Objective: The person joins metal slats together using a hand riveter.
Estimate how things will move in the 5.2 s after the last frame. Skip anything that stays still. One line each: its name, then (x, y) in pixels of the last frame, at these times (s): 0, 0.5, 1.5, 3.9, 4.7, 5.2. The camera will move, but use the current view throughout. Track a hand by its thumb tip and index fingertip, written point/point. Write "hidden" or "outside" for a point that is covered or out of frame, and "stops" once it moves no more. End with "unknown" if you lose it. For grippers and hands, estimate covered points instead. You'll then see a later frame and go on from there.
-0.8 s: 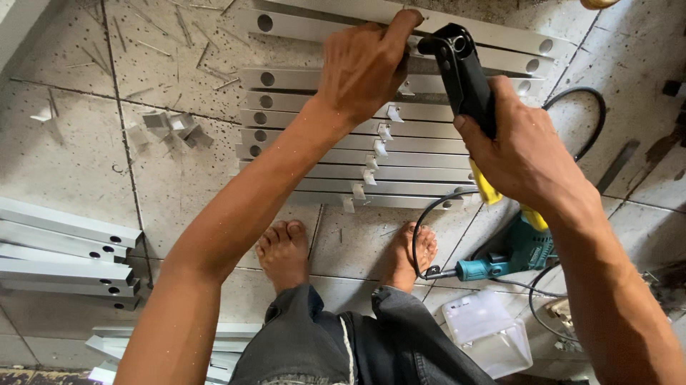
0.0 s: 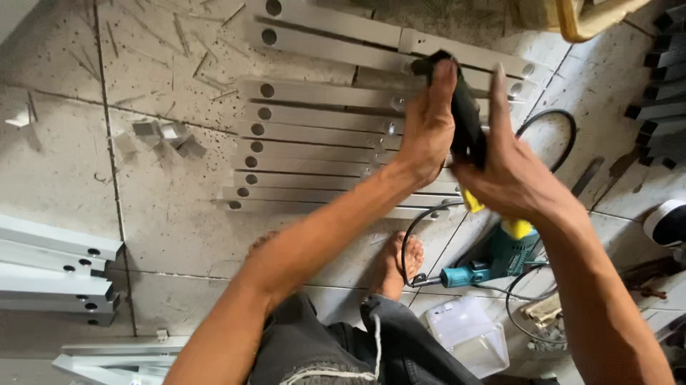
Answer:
black hand riveter with yellow grips: (469, 130) (457, 131) (465, 133) (344, 231) (345, 274) (423, 288)
left hand: (451, 68)/(465, 98) (443, 73)/(471, 109) (444, 79)/(471, 100) (351, 261)/(326, 243) (376, 301)/(342, 281) (486, 371)/(456, 318)
right hand: (455, 168)/(499, 65) (443, 196)/(460, 191) (450, 185)/(463, 190) outside/(460, 15) (384, 344)/(404, 270) (403, 341)/(379, 302)

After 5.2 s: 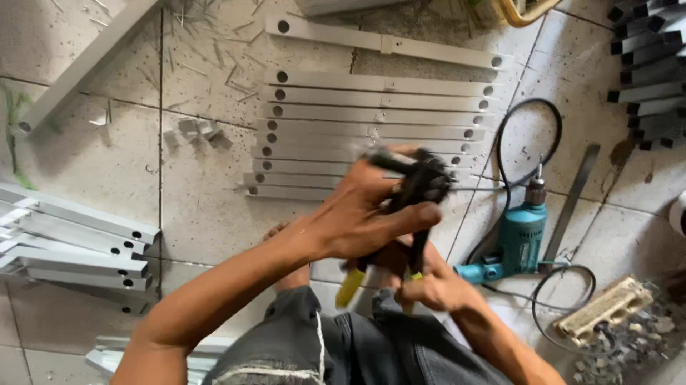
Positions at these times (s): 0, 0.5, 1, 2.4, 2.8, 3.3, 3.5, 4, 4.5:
black hand riveter with yellow grips: (405, 214) (513, 137) (464, 107) (442, 95) (441, 95) (438, 98) (443, 96) (444, 99) (442, 107)
aluminium slat with end holes: (388, 44) (392, 53) (390, 61) (381, 67) stops
left hand: (436, 221)/(423, 211) (388, 67)/(390, 39) (395, 74)/(387, 69) (414, 95)/(405, 80) (410, 49)/(437, 65) (410, 48)/(437, 74) (404, 50)/(431, 77) (412, 51)/(441, 76) (410, 58)/(440, 68)
right hand: (401, 293)/(378, 256) (484, 215)/(478, 154) (464, 153)/(459, 151) (441, 128)/(453, 129) (450, 139)/(472, 150) (447, 146)/(459, 147) (464, 128)/(467, 144) (439, 158)/(457, 162) (432, 162)/(451, 156)

